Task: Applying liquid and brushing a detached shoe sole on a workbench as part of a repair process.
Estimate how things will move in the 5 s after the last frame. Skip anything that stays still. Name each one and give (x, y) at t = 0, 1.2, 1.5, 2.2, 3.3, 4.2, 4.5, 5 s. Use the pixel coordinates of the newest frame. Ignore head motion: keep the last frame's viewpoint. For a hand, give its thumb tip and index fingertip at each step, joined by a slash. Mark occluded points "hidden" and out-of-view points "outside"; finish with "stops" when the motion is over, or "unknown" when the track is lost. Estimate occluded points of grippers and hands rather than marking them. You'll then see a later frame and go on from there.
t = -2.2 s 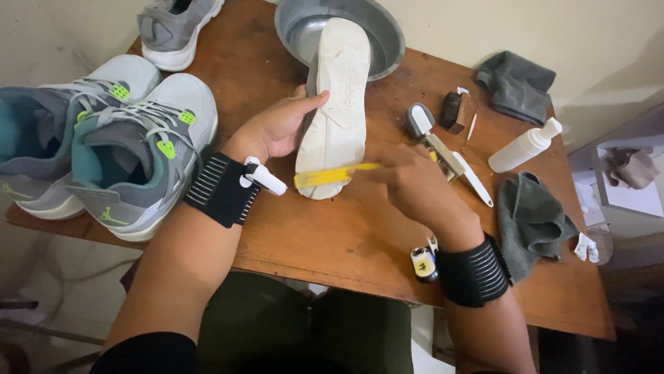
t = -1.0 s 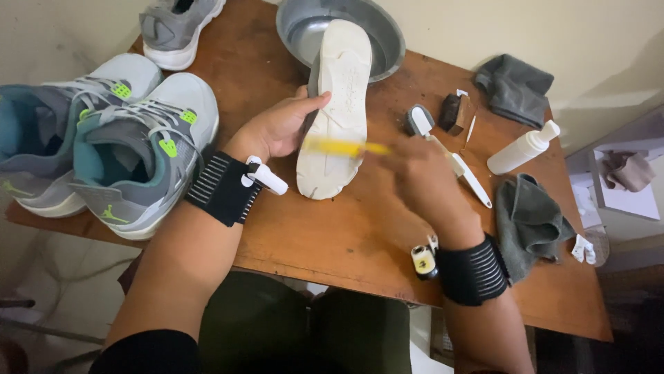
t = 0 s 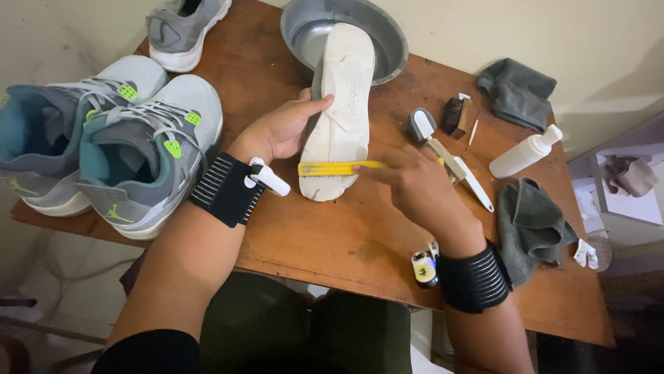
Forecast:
yellow brush: (369, 166) (380, 147) (368, 159) (389, 141) (378, 160) (411, 143) (367, 176) (383, 169)
right hand: (391, 170)/(358, 173) (402, 163)/(377, 158) (391, 168)/(363, 169) (412, 151)/(387, 146) (398, 170)/(376, 174) (421, 150)/(401, 155) (386, 180)/(362, 188) (406, 175)/(386, 183)

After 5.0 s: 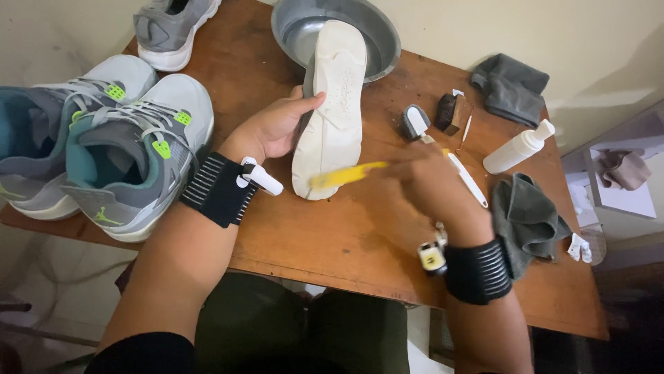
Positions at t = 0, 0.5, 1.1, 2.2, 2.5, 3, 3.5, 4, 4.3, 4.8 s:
yellow brush: (377, 166) (400, 147) (383, 134) (378, 135) (369, 159) (361, 169) (361, 169) (362, 165) (384, 144) (379, 148)
right hand: (399, 172)/(380, 181) (419, 154)/(393, 159) (399, 147)/(372, 137) (395, 153)/(368, 141) (392, 165)/(361, 165) (383, 173)/(352, 178) (378, 176)/(351, 179) (381, 171)/(351, 172) (401, 156)/(373, 150) (397, 158)/(368, 152)

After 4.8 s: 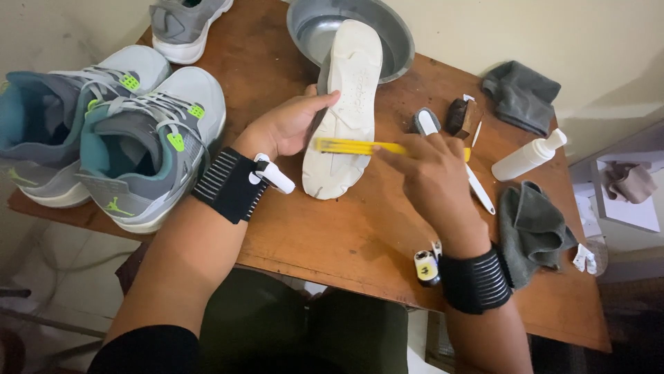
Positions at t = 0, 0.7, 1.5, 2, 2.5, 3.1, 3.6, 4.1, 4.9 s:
yellow brush: (391, 150) (374, 166) (406, 147) (402, 141) (404, 137) (406, 136) (411, 139) (415, 139) (384, 161)
right hand: (408, 161)/(380, 154) (391, 173)/(362, 174) (423, 155)/(397, 156) (414, 151)/(402, 157) (416, 149)/(396, 147) (418, 147)/(394, 139) (422, 149)/(401, 145) (427, 151)/(413, 160) (396, 173)/(380, 176)

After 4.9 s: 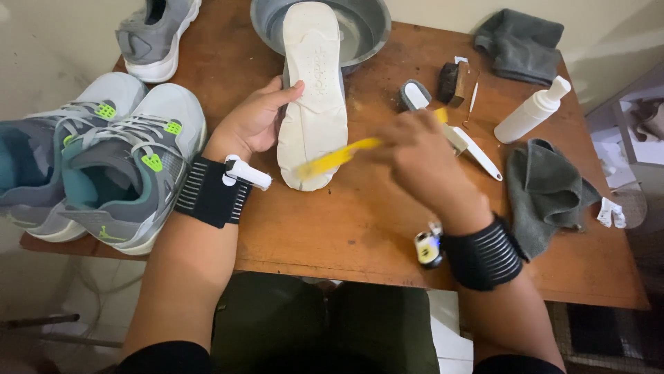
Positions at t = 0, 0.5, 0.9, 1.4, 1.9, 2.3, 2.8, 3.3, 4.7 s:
yellow brush: (368, 143) (376, 146) (362, 159) (368, 152) (366, 153) (389, 135) (383, 138) (388, 134) (355, 162)
right hand: (384, 154)/(367, 160) (393, 153)/(366, 162) (377, 167)/(355, 177) (386, 156)/(363, 170) (389, 153)/(364, 164) (417, 134)/(396, 143) (408, 135)/(387, 143) (410, 132)/(392, 142) (377, 165)/(355, 172)

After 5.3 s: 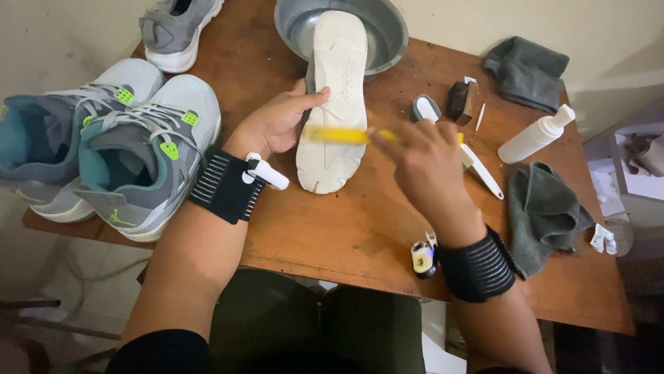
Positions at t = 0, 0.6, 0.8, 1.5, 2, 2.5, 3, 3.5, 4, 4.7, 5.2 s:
yellow brush: (382, 136) (392, 128) (396, 136) (383, 133) (382, 140) (384, 138) (388, 138) (388, 140) (382, 146) stops
right hand: (402, 150)/(377, 140) (412, 144)/(383, 129) (418, 152)/(384, 138) (405, 146)/(376, 138) (402, 150)/(378, 150) (401, 148)/(378, 145) (407, 146)/(384, 147) (409, 151)/(392, 153) (405, 155)/(384, 159) (394, 157)/(378, 165) (402, 156)/(381, 157)

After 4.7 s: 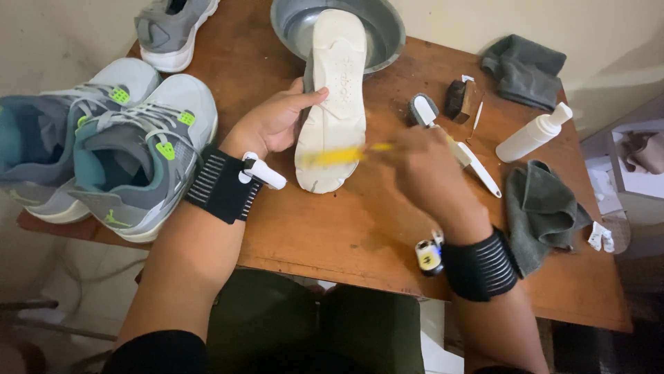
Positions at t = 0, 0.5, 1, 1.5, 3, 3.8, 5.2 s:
yellow brush: (373, 149) (378, 146) (381, 139) (383, 135) (407, 121) (380, 148) (366, 159)
right hand: (391, 156)/(375, 164) (399, 155)/(378, 156) (400, 146)/(381, 152) (401, 147)/(383, 148) (419, 135)/(399, 129) (396, 152)/(371, 160) (382, 162)/(358, 165)

